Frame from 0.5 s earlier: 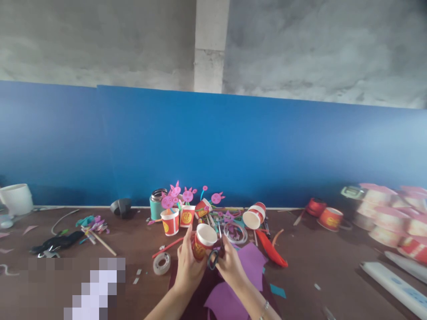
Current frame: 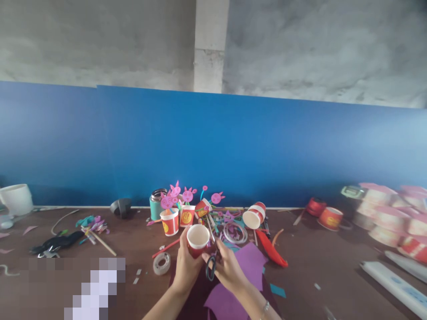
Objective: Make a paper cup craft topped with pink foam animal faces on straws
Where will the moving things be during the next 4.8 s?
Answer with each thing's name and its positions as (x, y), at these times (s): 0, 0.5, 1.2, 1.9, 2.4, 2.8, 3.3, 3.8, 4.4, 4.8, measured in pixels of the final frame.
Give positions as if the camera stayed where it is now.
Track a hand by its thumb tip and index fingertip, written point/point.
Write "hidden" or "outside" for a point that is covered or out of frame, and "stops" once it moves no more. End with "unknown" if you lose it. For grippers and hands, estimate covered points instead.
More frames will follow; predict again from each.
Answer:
black-handled scissors: (212, 256) (218, 254) (215, 259) (215, 259) (215, 259) (215, 260) (218, 257) (217, 260) (215, 263) (223, 269)
left hand: (206, 248)/(189, 226) (199, 242)/(186, 226) (200, 245)/(192, 236) (198, 243)/(197, 239) unknown
right hand: (206, 255)/(205, 243) (212, 246)/(211, 261) (210, 252)/(209, 266) stops

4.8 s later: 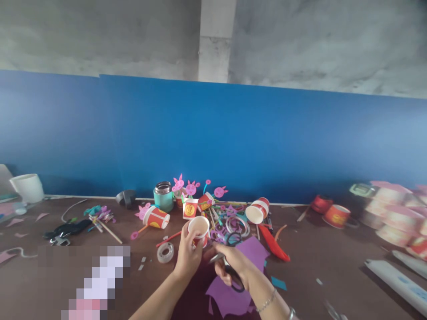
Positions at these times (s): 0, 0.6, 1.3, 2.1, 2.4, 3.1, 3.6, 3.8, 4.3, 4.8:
red and white paper cup: (199, 231) (200, 231) (199, 232) (203, 231) (204, 233) (208, 238) (198, 227) (197, 229) (199, 237) (196, 237)
black-handled scissors: (225, 260) (226, 260) (224, 250) (224, 249) (228, 244) (236, 260) (235, 251) (234, 248) (227, 244) (226, 247)
left hand: (201, 238)/(203, 238) (202, 237)/(203, 238) (202, 237)/(203, 238) (208, 241)/(196, 219) (210, 244)/(202, 225) (210, 246)/(200, 223) (197, 231)/(193, 220) (192, 228)/(195, 221) (201, 232)/(203, 226) (196, 229)/(201, 227)
right hand: (214, 243)/(207, 262) (215, 244)/(210, 265) (214, 244)/(214, 261) (213, 242)/(211, 252) (216, 243)/(216, 252) (223, 245)/(223, 257) (226, 235)/(223, 246) (225, 231)/(221, 240) (215, 237)/(215, 236) (217, 240)/(211, 239)

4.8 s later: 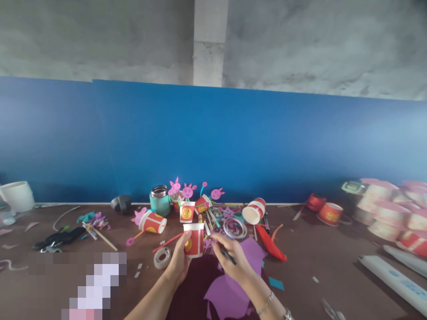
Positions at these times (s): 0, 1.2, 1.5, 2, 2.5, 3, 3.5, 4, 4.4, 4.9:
red and white paper cup: (193, 240) (202, 238) (200, 238) (203, 241) (195, 233) (195, 237) (192, 238) (187, 233) stops
black-handled scissors: (223, 249) (233, 258) (232, 256) (232, 254) (225, 246) (221, 250) (223, 251) (223, 238) (207, 253) (205, 255)
left hand: (193, 232)/(198, 230) (209, 251)/(202, 226) (207, 248)/(196, 225) (208, 247)/(203, 230) (204, 239)/(190, 223) (206, 243)/(191, 226) (192, 233)/(194, 226) (180, 225)/(192, 227) (176, 227)/(187, 225) (178, 227)/(188, 224)
right hand: (214, 242)/(209, 242) (219, 247)/(216, 254) (218, 247)/(227, 258) (220, 247)/(221, 258) (227, 245)/(220, 235) (229, 247)/(221, 234) (231, 247)/(220, 234) (220, 239)/(214, 229) (208, 254)/(200, 249) (208, 255)/(200, 251)

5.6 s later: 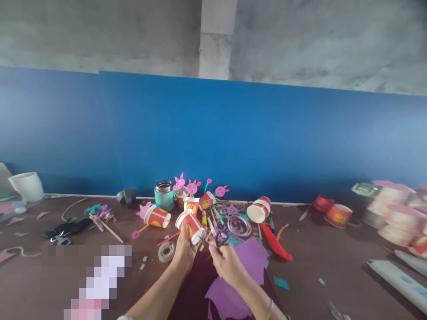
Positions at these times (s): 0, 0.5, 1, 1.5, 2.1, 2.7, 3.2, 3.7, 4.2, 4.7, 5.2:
red and white paper cup: (191, 228) (190, 228) (191, 228) (192, 228) (199, 225) (201, 225) (204, 225) (201, 227) (198, 229) (202, 225) (195, 226)
black-handled scissors: (216, 246) (216, 258) (218, 257) (217, 251) (219, 252) (218, 245) (220, 244) (221, 242) (219, 242) (223, 239) (218, 245)
left hand: (187, 221)/(193, 217) (187, 221)/(194, 217) (187, 222)/(194, 217) (190, 223)/(197, 219) (197, 225)/(204, 222) (199, 226)/(207, 225) (202, 229)/(207, 226) (200, 228)/(207, 226) (201, 228)/(205, 224) (201, 228)/(207, 227) (195, 224)/(201, 224)
right hand: (209, 247)/(205, 251) (210, 246)/(207, 255) (209, 247)/(204, 255) (209, 249)/(205, 254) (212, 242)/(215, 250) (215, 245)/(215, 257) unknown

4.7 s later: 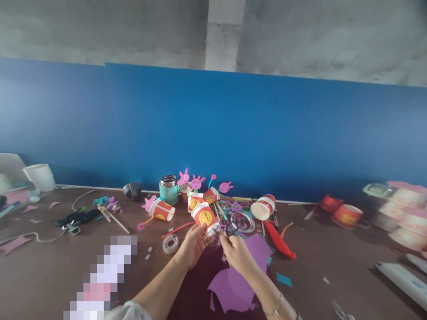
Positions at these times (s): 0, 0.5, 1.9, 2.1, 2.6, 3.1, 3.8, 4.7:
red and white paper cup: (206, 220) (198, 221) (200, 220) (200, 220) (201, 221) (200, 220) (200, 220) (197, 217)
black-handled scissors: (226, 235) (222, 240) (228, 247) (227, 248) (224, 236) (222, 238) (230, 250) (239, 236)
left hand: (205, 223)/(211, 222) (199, 219)/(205, 219) (201, 223)/(205, 215) (202, 223)/(206, 216) (202, 223)/(204, 216) (202, 221)/(207, 219) (202, 223)/(206, 216) (198, 219)/(203, 217)
right hand: (221, 234)/(218, 245) (223, 239)/(216, 238) (221, 238)/(216, 241) (218, 238)/(216, 245) (221, 239)/(222, 254) (223, 241)/(217, 238) (219, 239)/(215, 240) (234, 222)/(230, 228)

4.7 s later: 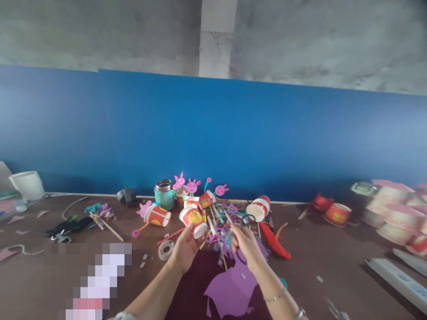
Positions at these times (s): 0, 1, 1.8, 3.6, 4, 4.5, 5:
red and white paper cup: (193, 221) (204, 232) hidden (192, 233) stops
bunch of colored straws: hidden hidden hidden (237, 204) (216, 242) stops
left hand: (194, 223)/(199, 221) (212, 241)/(200, 220) unknown
right hand: (230, 224)/(226, 231) (245, 235)/(244, 219) (249, 237)/(245, 223) (251, 210)/(250, 217) (234, 243)/(239, 256) (229, 207)/(229, 203) (226, 211)/(222, 211)

